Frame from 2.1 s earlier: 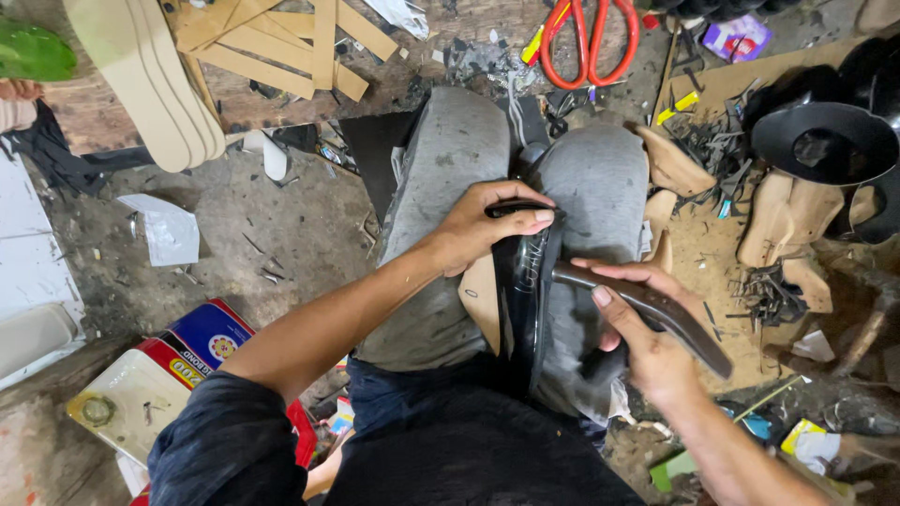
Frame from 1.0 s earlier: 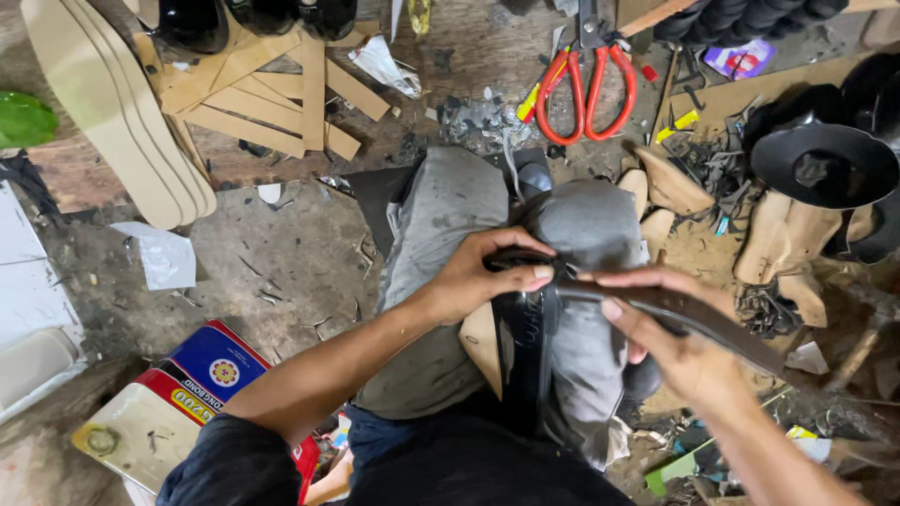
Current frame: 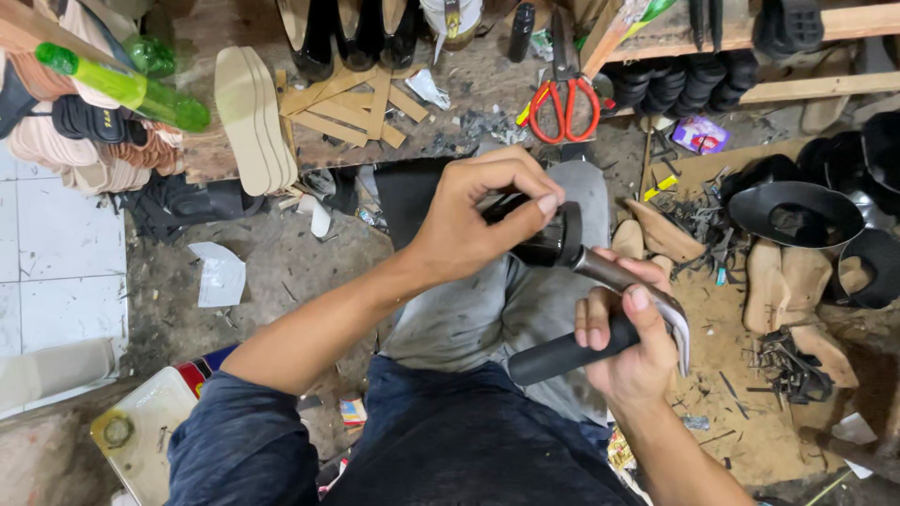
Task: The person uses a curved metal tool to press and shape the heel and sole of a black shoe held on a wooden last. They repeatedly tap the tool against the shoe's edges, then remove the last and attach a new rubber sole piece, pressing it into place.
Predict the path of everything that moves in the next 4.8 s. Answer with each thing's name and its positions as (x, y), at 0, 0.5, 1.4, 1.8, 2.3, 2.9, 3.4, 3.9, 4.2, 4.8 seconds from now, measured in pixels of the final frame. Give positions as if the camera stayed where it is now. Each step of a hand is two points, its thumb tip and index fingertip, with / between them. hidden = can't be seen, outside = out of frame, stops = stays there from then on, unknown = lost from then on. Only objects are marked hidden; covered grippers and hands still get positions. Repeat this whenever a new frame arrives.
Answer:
black shoe on wooden last: (534, 236) (548, 225) (588, 195) (612, 145) (583, 176) (574, 143) (479, 310) (512, 267) (543, 216) (556, 229)
curved metal hammer with black handle: (627, 302) (652, 283) (551, 456) (551, 456) (551, 456) (551, 456) (556, 414) (624, 366) (693, 291) (664, 309)
left hand: (552, 206)/(549, 204) (558, 192)/(556, 194) (526, 224)/(523, 138) (544, 161)/(557, 102) (534, 200)/(534, 151) (493, 201)/(510, 135) (475, 308)/(501, 255) (514, 283)/(529, 231) (561, 236)/(575, 187) (572, 224)/(577, 206)
right hand: (640, 297)/(626, 268) (655, 286)/(640, 258) (642, 156)/(665, 124) (716, 76)/(694, 78) (674, 133)/(653, 136) (628, 159)/(668, 43) (553, 435)/(536, 383) (589, 385)/(596, 357) (682, 293)/(702, 247) (650, 303)/(650, 271)

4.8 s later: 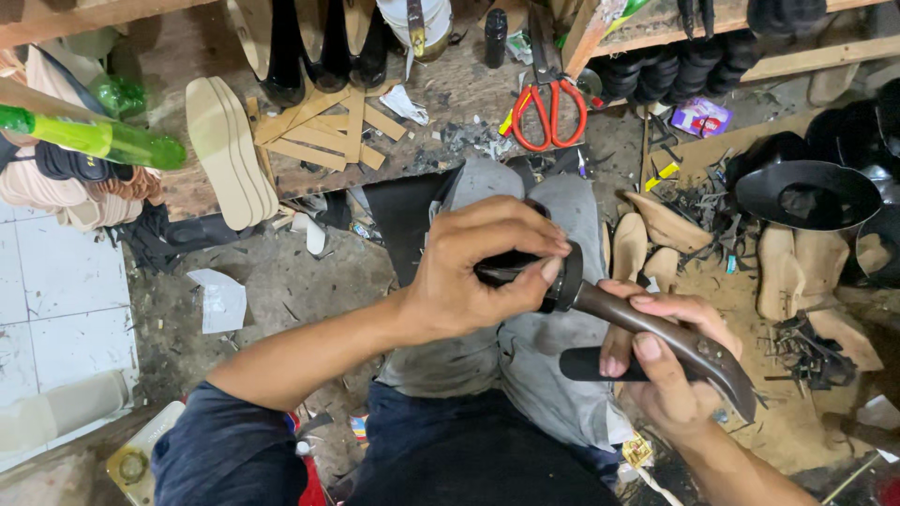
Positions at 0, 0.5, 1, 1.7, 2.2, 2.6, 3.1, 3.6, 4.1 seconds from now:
black shoe on wooden last: (534, 274) (529, 244) (506, 295) (522, 277) (495, 313) (488, 300) (482, 289) (486, 302) (502, 320)
curved metal hammer with black handle: (661, 344) (701, 292) (611, 354) (682, 335) (610, 306) (594, 293) (603, 240) (599, 297) (615, 359)
left hand: (552, 267)/(556, 249) (544, 243)/(549, 225) (514, 285)/(520, 279) (534, 297)/(534, 286) (532, 239)/(555, 257) (519, 226)/(534, 247) (514, 217)/(530, 235) (514, 220)/(532, 238) (515, 281)/(502, 287)
right hand: (645, 341)/(643, 304) (647, 293)/(641, 263) (635, 344)/(612, 308) (637, 341)/(620, 308) (600, 287)/(579, 274) (580, 279)/(567, 265) (568, 237)/(557, 231) (589, 276)/(570, 259) (626, 354)/(603, 314)

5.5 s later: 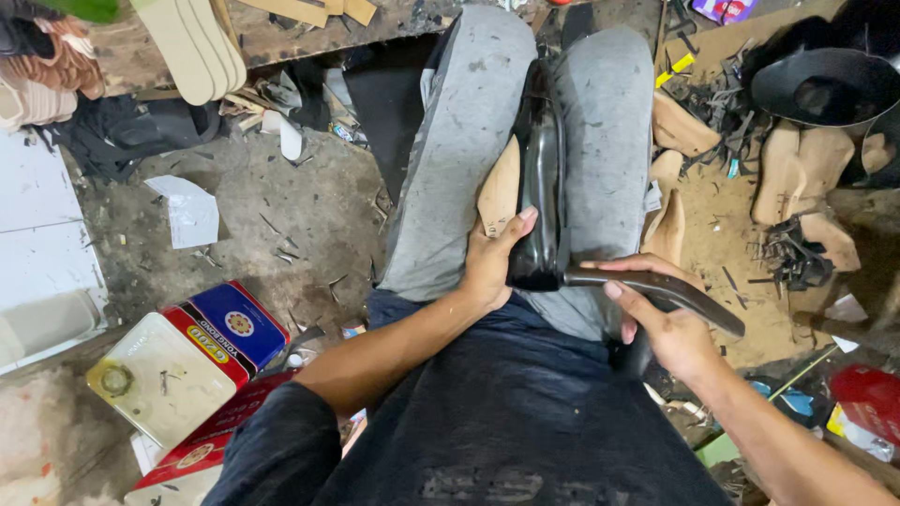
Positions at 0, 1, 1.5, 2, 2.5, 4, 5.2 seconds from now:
black shoe on wooden last: (529, 190) (531, 178) (528, 178) (536, 179) (538, 177) (549, 174) (568, 173)
curved metal hammer with black handle: (650, 292) (646, 232) (636, 222) (644, 177) (653, 137) (690, 164) (711, 210)
left hand: (529, 217)/(522, 195) (533, 219)/(520, 191) (530, 222)/(515, 193) (537, 218)/(524, 194) (539, 217)/(525, 192) (543, 230)/(530, 190) (533, 218)/(525, 156)
right hand: (612, 288)/(607, 271) (608, 222)/(606, 213) (601, 208)/(602, 198) (621, 156)/(620, 147) (622, 116)/(627, 108) (669, 155)/(661, 129) (698, 196)/(695, 166)

